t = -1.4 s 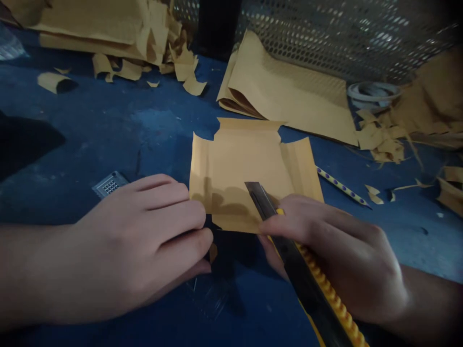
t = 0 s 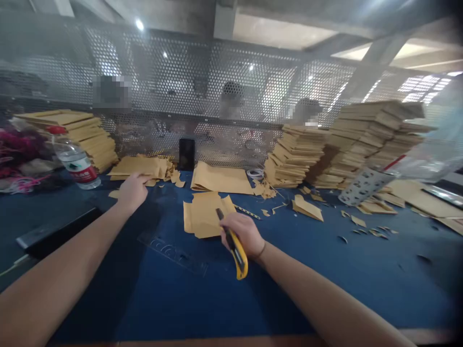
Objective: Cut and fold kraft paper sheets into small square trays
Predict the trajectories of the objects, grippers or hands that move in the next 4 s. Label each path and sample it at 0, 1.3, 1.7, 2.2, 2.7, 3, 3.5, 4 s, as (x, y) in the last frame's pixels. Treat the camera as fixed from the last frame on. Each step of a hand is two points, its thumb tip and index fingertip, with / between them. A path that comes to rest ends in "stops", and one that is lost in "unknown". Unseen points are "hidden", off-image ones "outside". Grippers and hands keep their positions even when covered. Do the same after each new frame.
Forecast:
notched kraft paper tray sheet: (208, 215) (220, 221) (209, 226) (204, 240) (205, 246) (205, 248) (202, 241) (201, 244)
yellow utility knife: (234, 246) hidden (244, 198) (238, 200) stops
left hand: (154, 182)/(151, 176) (210, 208)/(209, 201) (192, 205)/(196, 196) (187, 211)/(201, 210) (187, 221)/(201, 219) (194, 220)/(202, 218) (194, 214)/(200, 216) (197, 216)/(202, 218)

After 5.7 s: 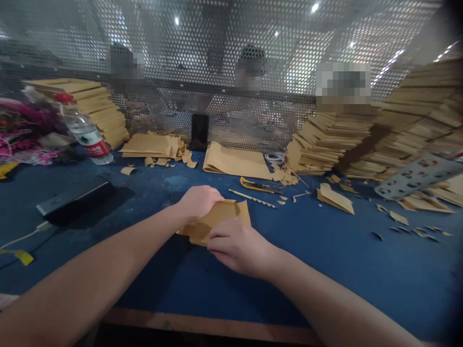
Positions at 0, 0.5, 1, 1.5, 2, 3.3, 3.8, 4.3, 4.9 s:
left hand: (216, 200)/(225, 203) (216, 200)/(225, 203) (216, 200)/(224, 202) (220, 207)/(222, 205) (216, 227)/(223, 202) (222, 222)/(224, 202) (221, 222)/(224, 202) (221, 231)/(224, 202) (221, 227)/(224, 201)
right hand: (214, 249)/(212, 255) (215, 243)/(213, 247) (215, 238)/(210, 239) (217, 239)/(219, 242) (217, 238)/(221, 237) (234, 204)/(230, 202) (234, 203)/(232, 202) (221, 244)/(223, 245) (224, 240)/(223, 243)

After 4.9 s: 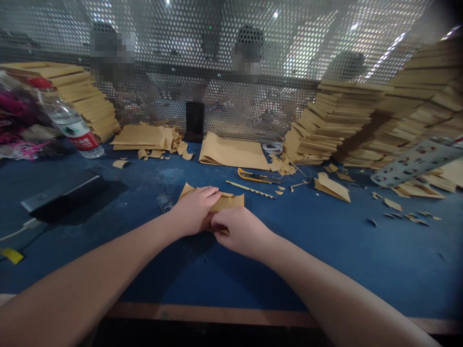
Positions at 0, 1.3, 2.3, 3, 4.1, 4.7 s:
right hand: (221, 231)/(220, 235) (234, 196)/(231, 197) (220, 231)/(220, 234) (243, 212)/(235, 207) (235, 219)/(233, 223) (237, 219)/(228, 226)

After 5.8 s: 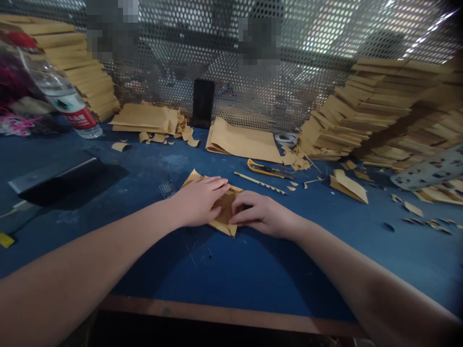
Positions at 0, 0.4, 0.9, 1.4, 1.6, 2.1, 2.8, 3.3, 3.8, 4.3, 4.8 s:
left hand: (222, 207)/(230, 186) (222, 207)/(229, 186) (224, 206)/(230, 187) (223, 208)/(230, 186) (222, 207)/(230, 187) (222, 207)/(229, 186) (223, 207)/(230, 186) (225, 207)/(231, 186) (225, 208)/(229, 186) (227, 208)/(231, 190) (227, 247)/(241, 220)
right hand: (238, 222)/(230, 226) (239, 223)/(234, 228) (241, 216)/(229, 227) (245, 220)/(228, 226) (245, 221)/(229, 226) (243, 221)/(230, 225) (241, 225)/(231, 223) (238, 219)/(227, 220) (240, 204)/(239, 188) (244, 201)/(240, 197) (248, 202)/(241, 198)

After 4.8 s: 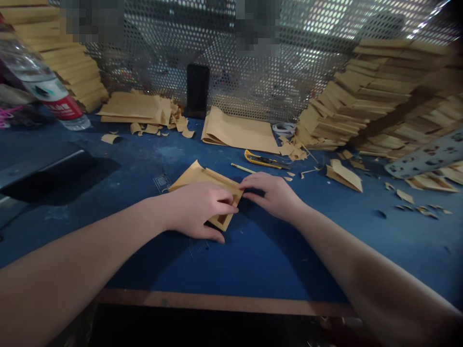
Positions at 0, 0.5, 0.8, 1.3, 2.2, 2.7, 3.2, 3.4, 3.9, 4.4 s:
notched kraft paper tray sheet: (208, 194) (208, 193) (214, 187) (219, 176) (221, 175) (219, 176) (218, 180) (220, 180) (222, 192) (223, 197)
yellow patterned pencil: (257, 173) (257, 173) (257, 173) (257, 173) (257, 173) (272, 177) (296, 180) stops
left hand: (224, 238)/(238, 211) (223, 233)/(233, 213) (219, 225)/(230, 203) (201, 202)/(204, 199) (197, 193)/(202, 191) (186, 189)/(193, 190) (190, 188)/(202, 170) (190, 186)/(205, 170) (202, 178)/(210, 162) (225, 211)/(229, 178)
right hand: (245, 193)/(238, 190) (244, 191)/(240, 191) (247, 191)/(246, 190) (247, 194)/(245, 194) (252, 189)/(248, 185) (278, 178)/(271, 177) (251, 191)/(243, 174) (242, 193)/(236, 181) (231, 216)/(234, 213) (229, 222)/(229, 222)

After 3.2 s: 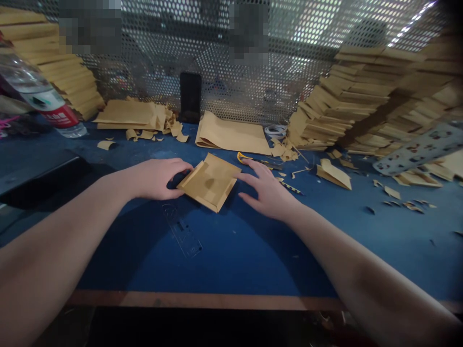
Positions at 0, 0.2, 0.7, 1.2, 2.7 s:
notched kraft paper tray sheet: (211, 182) (212, 182) (214, 194) (214, 199) (226, 207)
left hand: (183, 191)/(195, 173) (183, 189)/(198, 173) (195, 181)/(202, 165) (217, 212)/(221, 180) (221, 220)/(226, 186)
right hand: (242, 192)/(234, 176) (234, 194)/(228, 183) (222, 217)/(226, 213) (220, 222)/(220, 223) (240, 187)/(235, 188)

